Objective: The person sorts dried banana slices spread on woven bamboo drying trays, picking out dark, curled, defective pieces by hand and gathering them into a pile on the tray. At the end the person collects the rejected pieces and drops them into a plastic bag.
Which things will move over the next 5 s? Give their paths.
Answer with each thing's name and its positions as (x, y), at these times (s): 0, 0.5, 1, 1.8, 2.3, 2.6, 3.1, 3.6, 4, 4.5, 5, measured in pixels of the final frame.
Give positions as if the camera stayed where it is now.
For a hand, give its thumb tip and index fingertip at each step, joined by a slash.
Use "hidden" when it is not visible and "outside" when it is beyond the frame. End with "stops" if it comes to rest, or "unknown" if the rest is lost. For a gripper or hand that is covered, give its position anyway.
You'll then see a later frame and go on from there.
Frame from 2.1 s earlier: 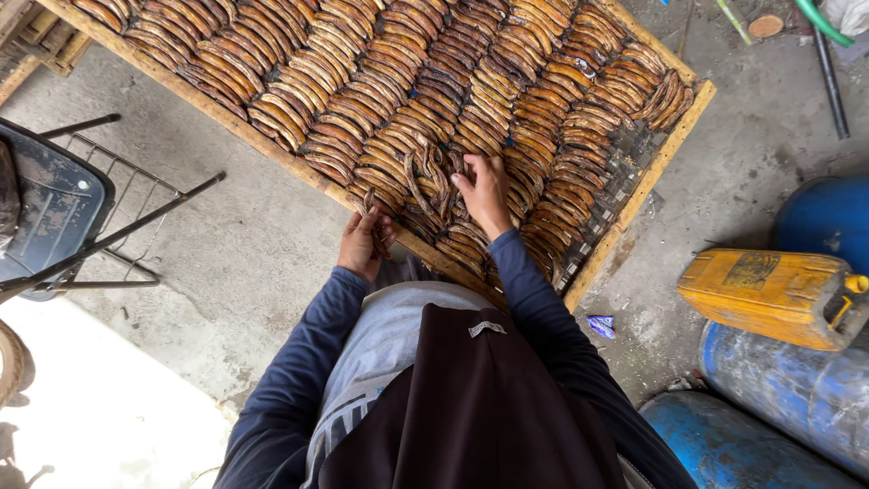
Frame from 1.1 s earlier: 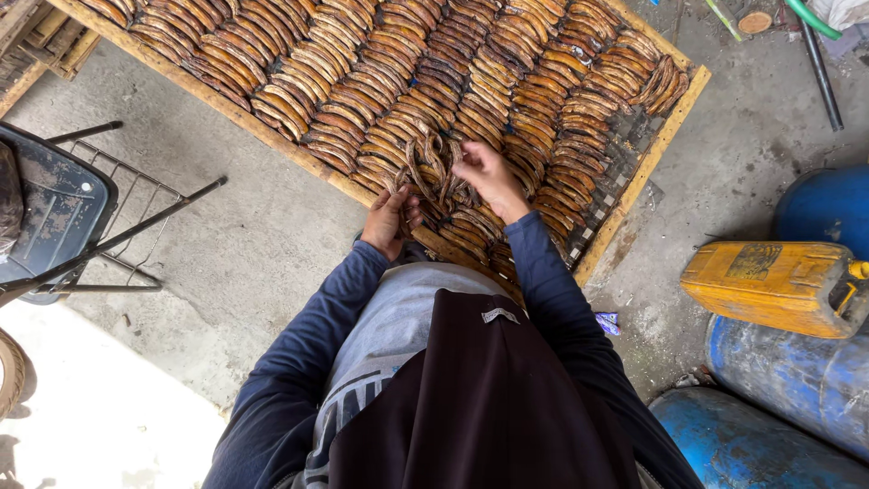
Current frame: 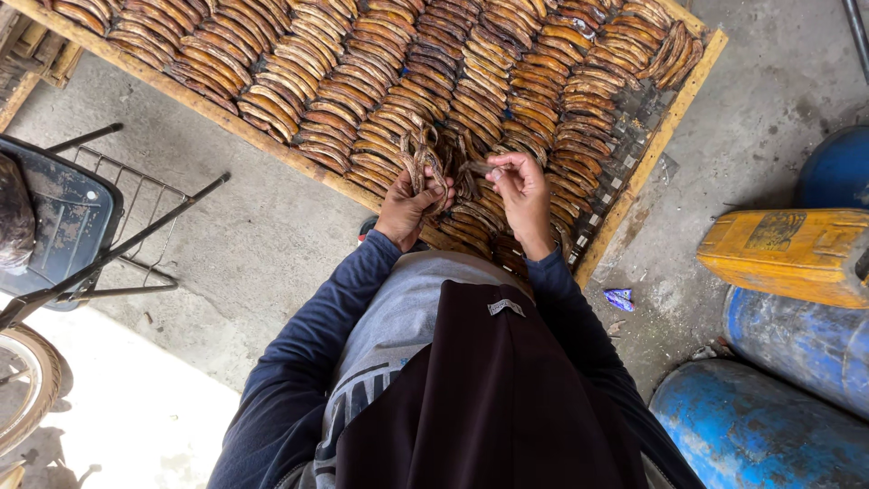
bunch of dark curled banana slices: (424, 166) (416, 173) (409, 183) (398, 194) (398, 195) (398, 195) (398, 196) (397, 195) (396, 196) (400, 187) (395, 188)
thin brown banana slice: (485, 168) (539, 148) (591, 129) (654, 108) (646, 95) (661, 100) (625, 117) (625, 123) (626, 103) (625, 114) (625, 114)
left hand: (438, 189)/(431, 174) (430, 181)/(426, 173) (412, 177)/(409, 173) (404, 184)/(401, 181) (400, 185)/(399, 183) (400, 187)/(399, 184) (400, 186)/(398, 183) (400, 185)/(397, 182) (400, 186)/(399, 184) (406, 179)/(405, 175) (399, 179)/(398, 175)
right hand: (496, 172)/(498, 162) (460, 217)/(464, 202) (601, 128)/(604, 117) (676, 107)/(678, 100) (665, 98)/(670, 89) (685, 98)/(687, 90) (624, 128)/(631, 124) (648, 115)/(644, 106) (642, 103)/(637, 88) (469, 182)/(480, 164) (498, 169)/(496, 158)

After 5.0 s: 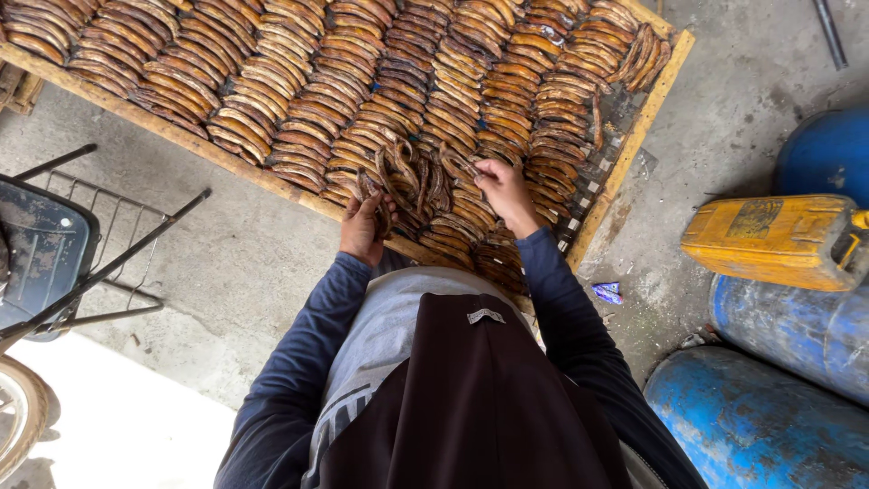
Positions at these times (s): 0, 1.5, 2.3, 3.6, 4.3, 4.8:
golden banana slice: (462, 166) hidden (589, 88) (606, 117) stops
tan banana slice: hidden hidden hidden hidden (455, 150) (604, 110)
left hand: (377, 195)/(376, 191) (375, 194)/(374, 198) (371, 194)/(371, 194) (368, 193)/(365, 196) (362, 192)/(361, 194) (361, 200)/(359, 201)
right hand: (476, 179)/(473, 168) (461, 162)/(454, 155) (611, 90)/(612, 81) (490, 144)/(490, 135) (462, 157)/(460, 148) (608, 112)/(613, 104)

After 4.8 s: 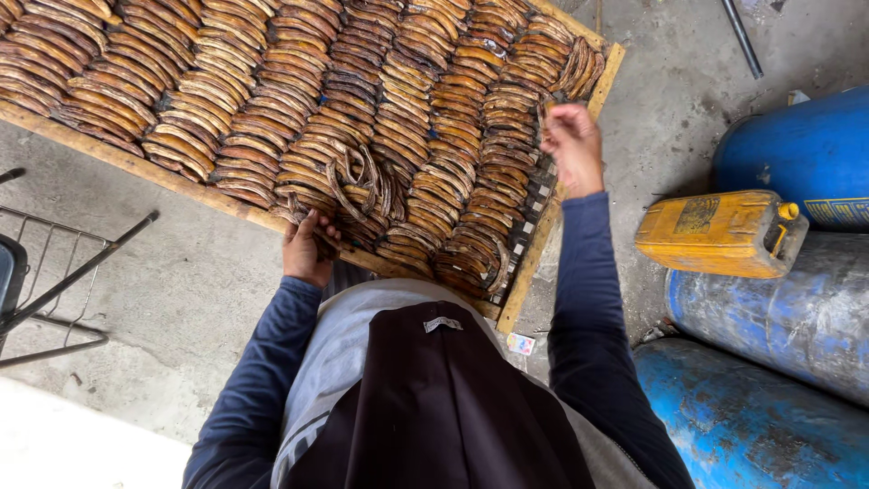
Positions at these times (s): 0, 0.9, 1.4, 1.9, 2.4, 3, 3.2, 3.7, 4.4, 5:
narrow pale banana strip: hidden hidden hidden (409, 153) (342, 232) hidden hidden hidden hidden hidden
orange-brown banana slice: hidden hidden hidden (396, 166) (396, 166) (434, 137) (542, 111) (567, 122) stops
left hand: (314, 214)/(312, 215) (313, 223)/(312, 223) (306, 216)/(306, 217) (304, 212)/(303, 212) (331, 210)/(331, 207) (319, 219)/(316, 210) (321, 228)/(320, 220) (319, 231)/(318, 227) (310, 225)/(309, 220) (306, 219)/(303, 215)
right hand: (550, 118)/(553, 111) (571, 129)/(569, 111) (375, 167)/(382, 147) (416, 149)/(419, 143) (381, 197)/(367, 195) (452, 137)/(451, 125) (540, 83)/(544, 76) (573, 129)/(579, 123) (499, 132)/(497, 122) (421, 183)/(418, 168)

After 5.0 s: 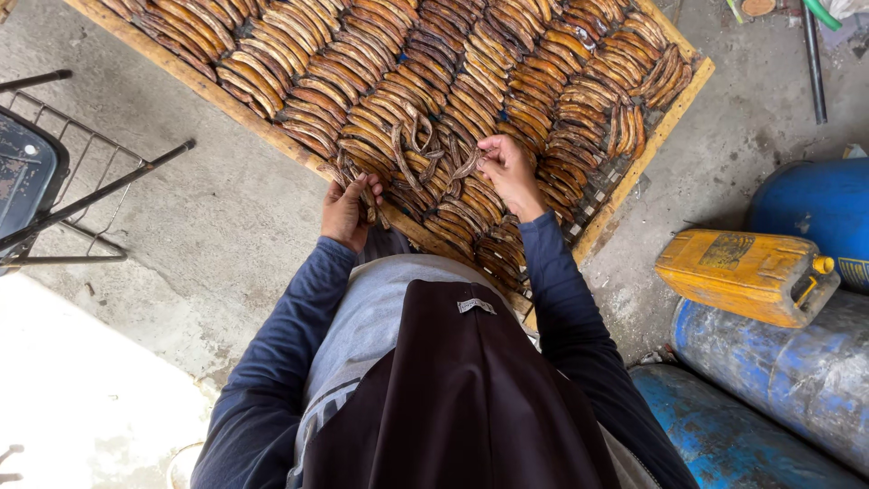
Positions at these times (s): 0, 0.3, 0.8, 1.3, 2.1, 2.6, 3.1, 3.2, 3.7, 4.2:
bunch of dark curled banana slices: (357, 187) (378, 185) (361, 179) (363, 173) (362, 186) (365, 186) (364, 180) (363, 175) (363, 174) (371, 176)
shriveled brown banana strip: (467, 166) (451, 180) hidden hidden hidden hidden hidden hidden hidden hidden
short orange banana slice: hidden hidden hidden (464, 166) (628, 142) (599, 182) stops
small brown banana strip: hidden hidden hidden hidden hidden hidden hidden hidden (457, 154) (535, 185)
left hand: (362, 177)/(358, 172) (385, 175)/(384, 171) (368, 172)/(364, 167) (369, 166)/(365, 164) (367, 181)/(364, 178) (371, 177)/(366, 175) (370, 172)/(366, 168) (369, 171)/(365, 167) (371, 167)/(367, 164) (378, 168)/(374, 165)
right hand: (480, 163)/(480, 147) (458, 169)/(465, 160) (446, 180)/(445, 172) (464, 174)/(468, 166) (631, 144)/(642, 144) (600, 181)/(607, 179) (614, 187)/(619, 181) (604, 176)/(607, 171) (457, 159)/(465, 149) (548, 179)/(549, 174)

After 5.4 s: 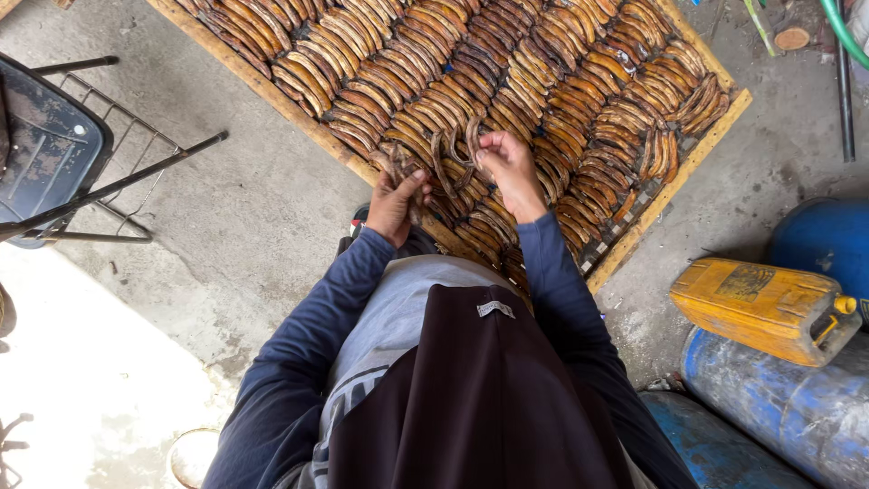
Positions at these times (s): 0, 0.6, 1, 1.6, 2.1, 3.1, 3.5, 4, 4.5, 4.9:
bunch of dark curled banana slices: (402, 179) (438, 174) (414, 168) (427, 167) (401, 164) (439, 172) (399, 166) (398, 177) (433, 199) (389, 208)
curled dark banana slice: (472, 141) (458, 163) hidden hidden hidden hidden hidden hidden hidden hidden
light brown banana slice: hidden hidden (578, 145) (643, 198) (641, 200) stops
dark brown banana piece: hidden hidden hidden hidden hidden hidden hidden (463, 160) (460, 184) hidden
left hand: (420, 173)/(411, 163) (451, 183)/(444, 162) (431, 168)/(423, 154) (441, 172)/(434, 162) (408, 152)/(404, 151) (443, 172)/(439, 159) (393, 151)/(391, 143) (406, 166)/(402, 154) (440, 211)/(440, 175) (391, 200)/(387, 191)
right hand: (479, 156)/(480, 142) (462, 180)/(462, 157) (599, 167)/(613, 172) (626, 217)/(632, 218) (610, 186)/(616, 181) (480, 186)/(479, 188) (434, 185)/(436, 168) (474, 171)/(474, 163) (482, 184)/(478, 177) (467, 184)/(466, 180)

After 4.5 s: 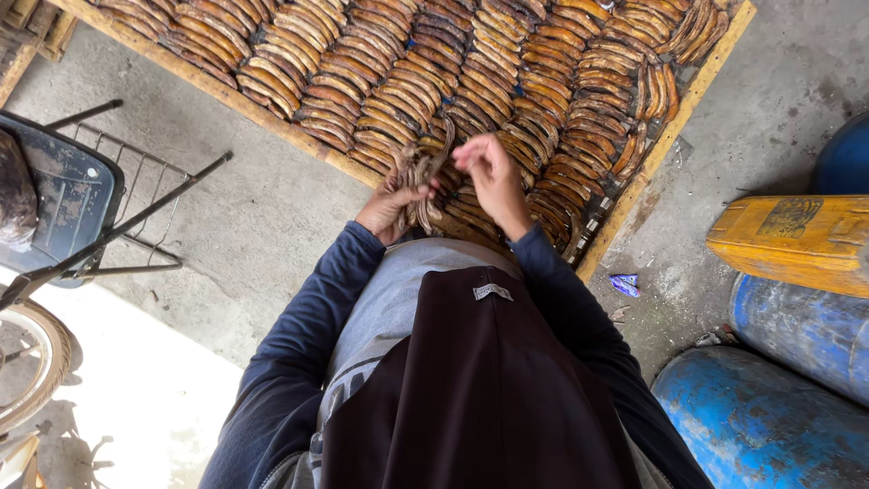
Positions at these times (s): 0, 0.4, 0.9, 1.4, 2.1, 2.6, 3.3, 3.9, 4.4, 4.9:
bunch of dark curled banana slices: (414, 181) (374, 196) (416, 204) (387, 214) (385, 193) (364, 157) (316, 140) (160, 218) outside outside
left hand: (422, 191)/(419, 155) (375, 188)/(370, 180) (436, 215)/(416, 177) (405, 213)/(384, 193) (394, 183)/(376, 163) (377, 151)/(361, 133) (292, 118)/(306, 105) (140, 213)/(143, 202) outside outside
right hand: (461, 156)/(456, 149) (450, 159)/(450, 156) (432, 199)/(428, 187) (449, 163)/(449, 157) (418, 207)/(416, 190) (581, 227)/(595, 221) (593, 231)/(602, 226) (373, 100)/(371, 85) outside outside

